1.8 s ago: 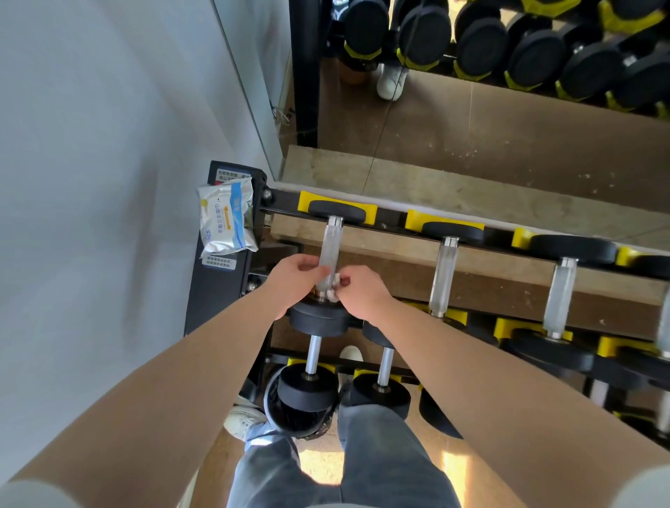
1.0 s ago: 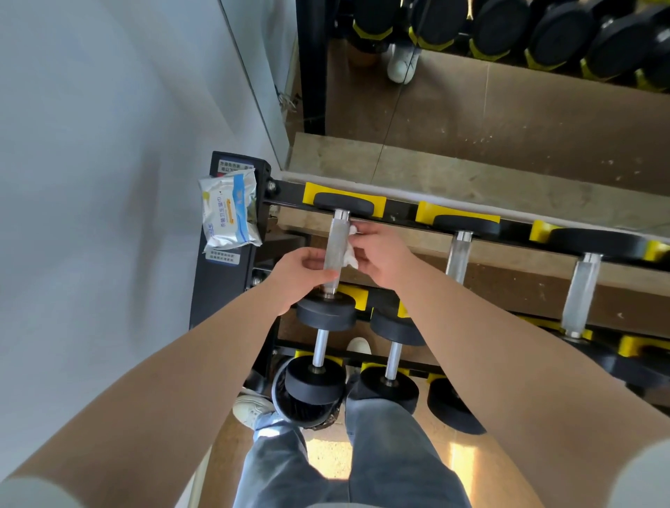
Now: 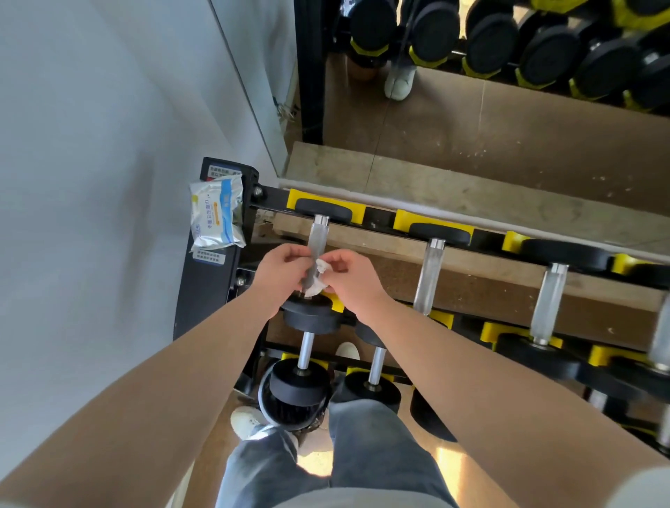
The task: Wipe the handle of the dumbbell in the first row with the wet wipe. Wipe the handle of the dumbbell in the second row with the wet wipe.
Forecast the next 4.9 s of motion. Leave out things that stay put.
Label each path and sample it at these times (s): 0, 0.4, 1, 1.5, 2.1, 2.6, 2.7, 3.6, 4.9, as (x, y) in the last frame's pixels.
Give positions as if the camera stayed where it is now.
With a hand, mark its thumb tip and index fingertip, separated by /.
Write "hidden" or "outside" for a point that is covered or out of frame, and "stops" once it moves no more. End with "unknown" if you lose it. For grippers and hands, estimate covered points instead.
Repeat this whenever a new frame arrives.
white wet wipe: (317, 278) (331, 303) (393, 366) (498, 337) (482, 317) (451, 290) (451, 289) (441, 291) (446, 267)
left hand: (306, 260)/(309, 252) (333, 288)/(331, 294) (405, 388)/(401, 368) (496, 346)/(485, 325) (474, 311)/(474, 313) (442, 292)/(444, 287) (441, 293)/(442, 288) (418, 290)/(417, 283) (416, 285)/(420, 285)
right hand: (321, 273)/(317, 260) (330, 317)/(332, 289) (394, 394)/(396, 364) (505, 337)/(497, 325) (480, 329)/(469, 310) (454, 294)/(453, 282) (462, 284)/(456, 276) (446, 297)/(441, 309) (449, 248)/(441, 251)

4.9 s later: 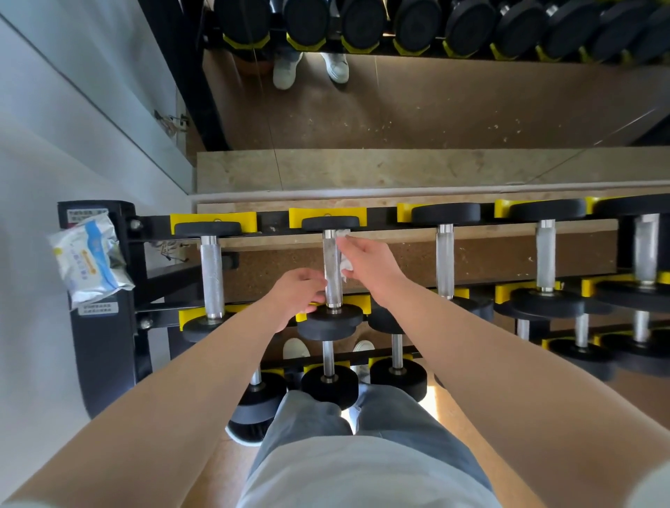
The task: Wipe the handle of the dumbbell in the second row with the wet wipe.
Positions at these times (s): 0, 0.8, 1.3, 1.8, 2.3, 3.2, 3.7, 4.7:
white wet wipe: (343, 255) (332, 286) (345, 258) (341, 256) (343, 277) (349, 292) (324, 276) (329, 257)
left hand: (322, 279)/(326, 278) (320, 282)/(325, 277) (318, 283)/(326, 277) (321, 280)/(327, 271) (325, 276)/(329, 274) (317, 278)/(326, 268) (317, 271)/(322, 262) (325, 255)/(333, 248)
right hand: (339, 237)/(337, 239) (333, 281)/(333, 272) (352, 262)/(340, 255) (343, 258)/(337, 247) (345, 287)/(333, 266) (355, 288)/(350, 294) (343, 279)/(330, 265) (357, 271)/(351, 261)

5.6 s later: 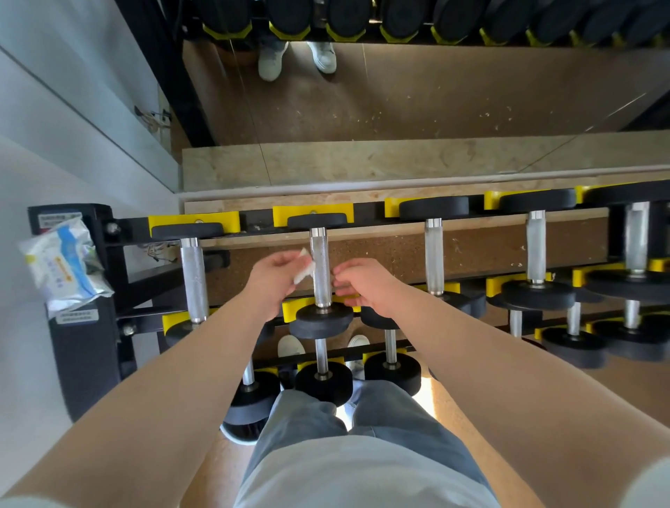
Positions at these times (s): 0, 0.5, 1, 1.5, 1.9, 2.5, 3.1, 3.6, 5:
white wet wipe: (305, 268) (313, 301) (314, 299) (308, 294) (314, 259) (309, 290) (327, 284) (329, 264) (316, 301)
left hand: (309, 259)/(306, 259) (308, 308)/(313, 296) (304, 298)/(311, 302) (299, 296)/(311, 291) (312, 270)/(328, 260) (300, 290)/(305, 296) (329, 287)/(325, 282) (329, 258)/(324, 253) (306, 303)/(304, 305)
right hand: (337, 280)/(331, 271) (337, 283)/(331, 276) (322, 293)/(332, 280) (338, 291)/(339, 282) (344, 289)/(341, 281) (346, 288)/(343, 282) (350, 289)/(344, 283) (350, 289)/(345, 285) (344, 286)/(340, 281)

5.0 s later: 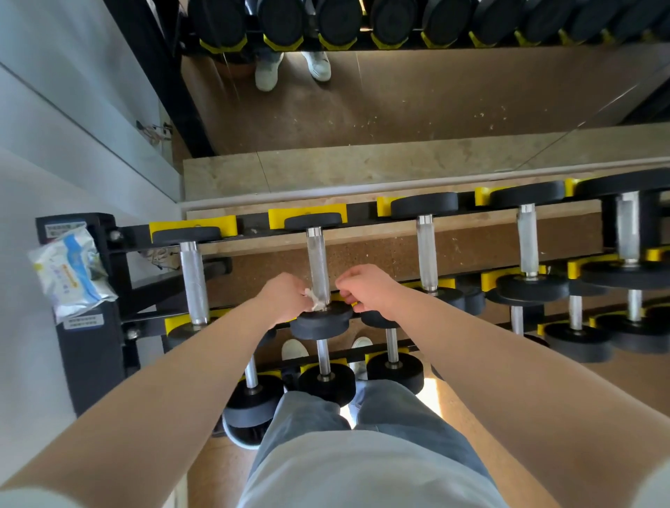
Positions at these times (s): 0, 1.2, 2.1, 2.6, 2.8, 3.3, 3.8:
white wet wipe: (313, 301) (309, 271) (304, 251) (303, 248) (309, 275) (317, 267) (329, 272)
left hand: (303, 303)/(301, 305) (298, 269)/(309, 266) (307, 255)/(311, 239) (307, 256)/(313, 237) (309, 282)/(320, 271) (323, 261)/(310, 266) (317, 273)/(310, 274)
right hand: (339, 285)/(335, 280) (343, 287)/(338, 283) (347, 290)/(343, 287) (346, 287)/(340, 285) (343, 287)/(339, 286) (319, 274)/(313, 259) (325, 267)/(322, 263)

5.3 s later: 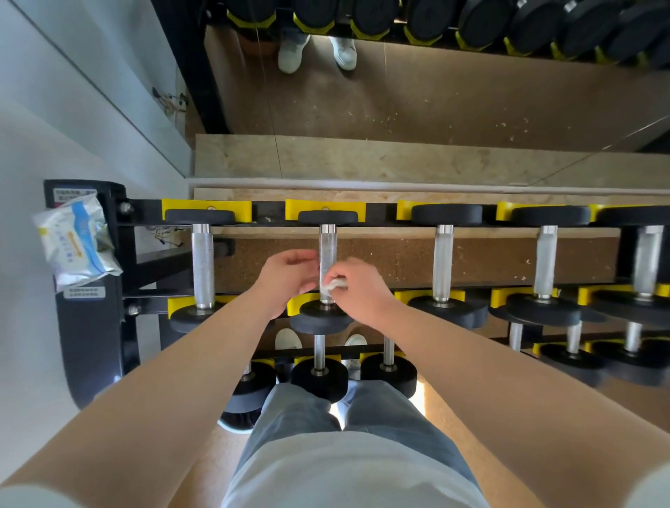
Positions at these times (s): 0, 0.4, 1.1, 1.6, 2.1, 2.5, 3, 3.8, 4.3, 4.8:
white wet wipe: (335, 284) (331, 290) (324, 298) (375, 278) (478, 285) (483, 277) (455, 277) (456, 290) (452, 291) (451, 290)
left hand: (321, 267)/(318, 256) (326, 279)/(325, 268) (321, 283)/(324, 275) (368, 284)/(368, 270) (471, 287)/(471, 277) (476, 272)/(468, 270) (443, 268)/(440, 260) (443, 258)/(437, 251) (441, 265)/(437, 257) (439, 255)/(438, 245)
right hand: (334, 288)/(324, 283) (330, 292)/(323, 286) (321, 298)/(319, 299) (373, 280)/(371, 267) (485, 276)/(481, 272) (485, 276)/(482, 273) (461, 284)/(453, 283) (460, 287)/(456, 275) (458, 289)/(449, 288) (458, 285)/(447, 280)

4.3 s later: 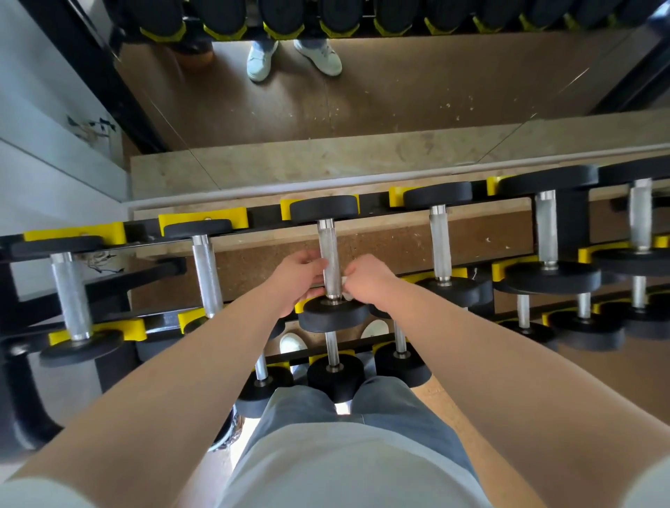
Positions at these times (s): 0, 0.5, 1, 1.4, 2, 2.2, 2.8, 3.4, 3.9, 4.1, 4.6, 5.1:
white wet wipe: (345, 286) (346, 285) (345, 276) (342, 234) (333, 255) (325, 284) (321, 253) (320, 281) (318, 285) (316, 267) (319, 289) (316, 283)
left hand: (325, 262)/(326, 254) (320, 251)/(323, 241) (313, 252)/(319, 244) (321, 261)/(326, 250) (321, 252)/(332, 248) (324, 282)/(332, 276) (320, 246)/(331, 237) (318, 281)/(316, 278) (320, 278)/(330, 276) (323, 262)/(329, 257) (319, 291)/(322, 289) (318, 279)/(323, 271)
right hand: (350, 283)/(345, 283) (350, 279)/(345, 275) (346, 279)/(336, 274) (340, 235)/(335, 225) (335, 251)/(324, 242) (346, 288)/(332, 280) (354, 262)/(344, 244) (347, 268)/(340, 257) (357, 265)/(349, 257) (356, 263)/(348, 256) (359, 270)/(351, 264) (364, 263)/(350, 256)

